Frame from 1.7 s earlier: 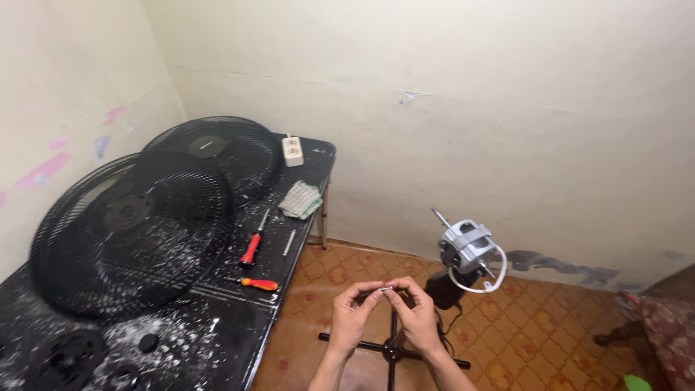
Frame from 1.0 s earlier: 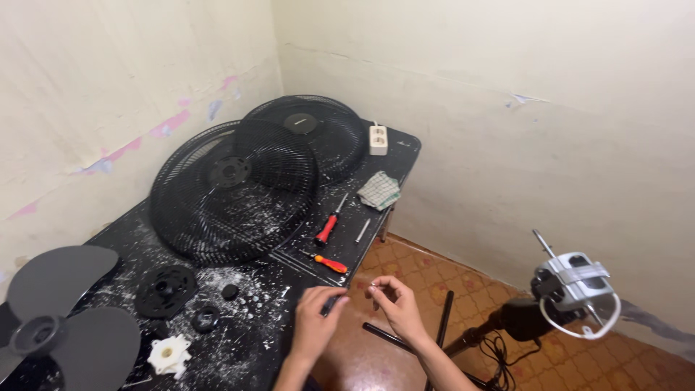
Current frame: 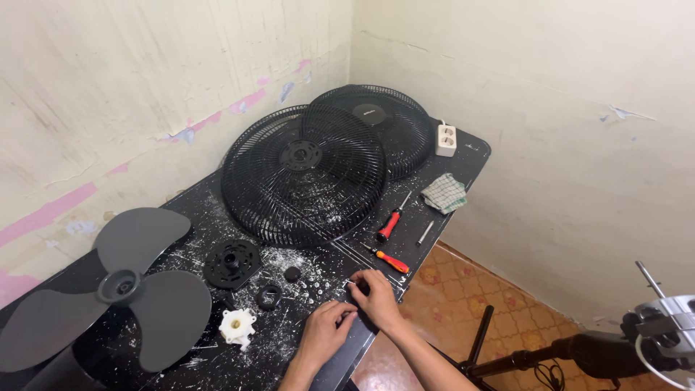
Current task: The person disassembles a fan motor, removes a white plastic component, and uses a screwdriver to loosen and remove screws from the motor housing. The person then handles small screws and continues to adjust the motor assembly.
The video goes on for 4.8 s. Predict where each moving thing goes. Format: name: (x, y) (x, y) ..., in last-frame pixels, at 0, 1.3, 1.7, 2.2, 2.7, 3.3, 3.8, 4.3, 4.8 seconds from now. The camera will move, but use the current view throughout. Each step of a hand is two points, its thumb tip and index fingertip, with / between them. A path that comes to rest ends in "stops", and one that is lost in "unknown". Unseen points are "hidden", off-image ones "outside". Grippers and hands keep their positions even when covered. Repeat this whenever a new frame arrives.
orange and red screwdriver: (391, 261) (391, 261) (391, 261) (391, 261) (392, 265) (494, 298) outside outside outside
silver fan motor: (669, 329) (669, 329) (669, 329) (669, 329) (669, 329) (669, 329) (669, 329) (669, 329) (659, 317)
left hand: (354, 315)/(354, 310) (354, 314)/(352, 308) (366, 314)/(361, 312) (454, 313)/(451, 308) (381, 266)/(393, 254) (469, 297)/(492, 288) outside (678, 376)/(616, 290) (633, 323)/(613, 285)
right hand: (351, 287)/(355, 280) (370, 296)/(377, 287) (460, 311)/(464, 305) (582, 357)/(586, 352) (676, 375)/outside outside outside outside outside/(691, 378)

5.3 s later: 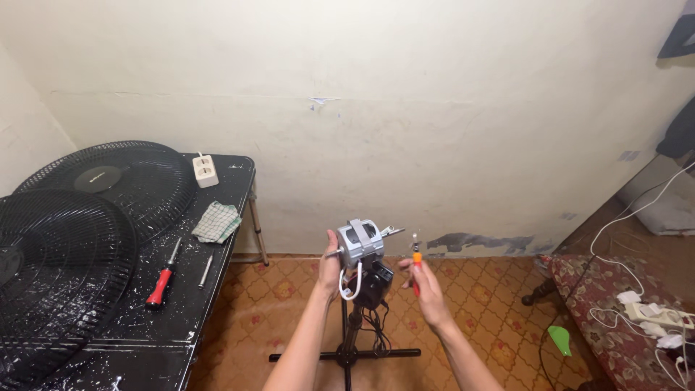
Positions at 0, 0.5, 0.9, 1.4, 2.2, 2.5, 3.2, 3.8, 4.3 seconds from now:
orange and red screwdriver: (417, 267) (396, 276) (383, 286) (340, 278) (297, 277) (309, 269) (317, 268) (316, 270) (322, 271)
silver fan motor: (361, 241) (364, 239) (364, 239) (364, 239) (354, 228) stops
left hand: (327, 231)/(358, 229) (321, 275)/(323, 275) (383, 308)/(370, 283) (337, 286)/(336, 271) (295, 282)/(294, 273) (307, 272)/(304, 262) (316, 271)/(314, 261) (316, 271)/(314, 264) (322, 272)/(319, 268)
right hand: (417, 267)/(401, 266) (396, 276)/(389, 275) (382, 285)/(378, 285) (391, 257)/(394, 247) (364, 250)/(369, 220) (366, 248)/(369, 217) (368, 249)/(371, 218) (366, 248)/(370, 219) (375, 243)/(377, 242)

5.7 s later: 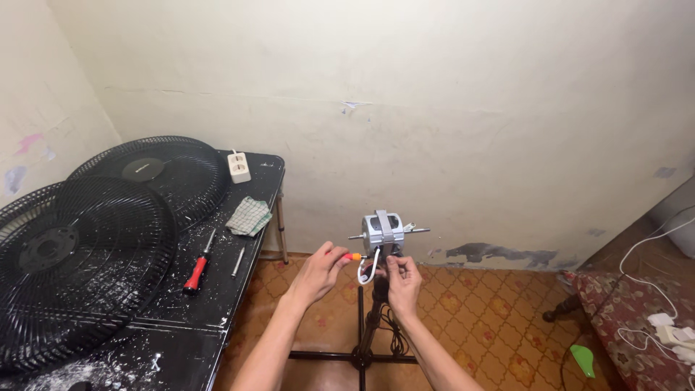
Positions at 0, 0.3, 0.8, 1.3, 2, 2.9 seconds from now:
orange and red screwdriver: (350, 257) (348, 266) (351, 268) (355, 269) (358, 272) (351, 273)
left hand: (347, 261)/(346, 254) (351, 270)/(339, 261) (352, 270)/(341, 261) (358, 273)/(346, 265) stops
right hand: (392, 259)/(389, 263) (393, 261)/(391, 264) (393, 262)/(391, 265) (389, 263)/(393, 259) (387, 265)/(393, 260) (382, 270)/(391, 261)

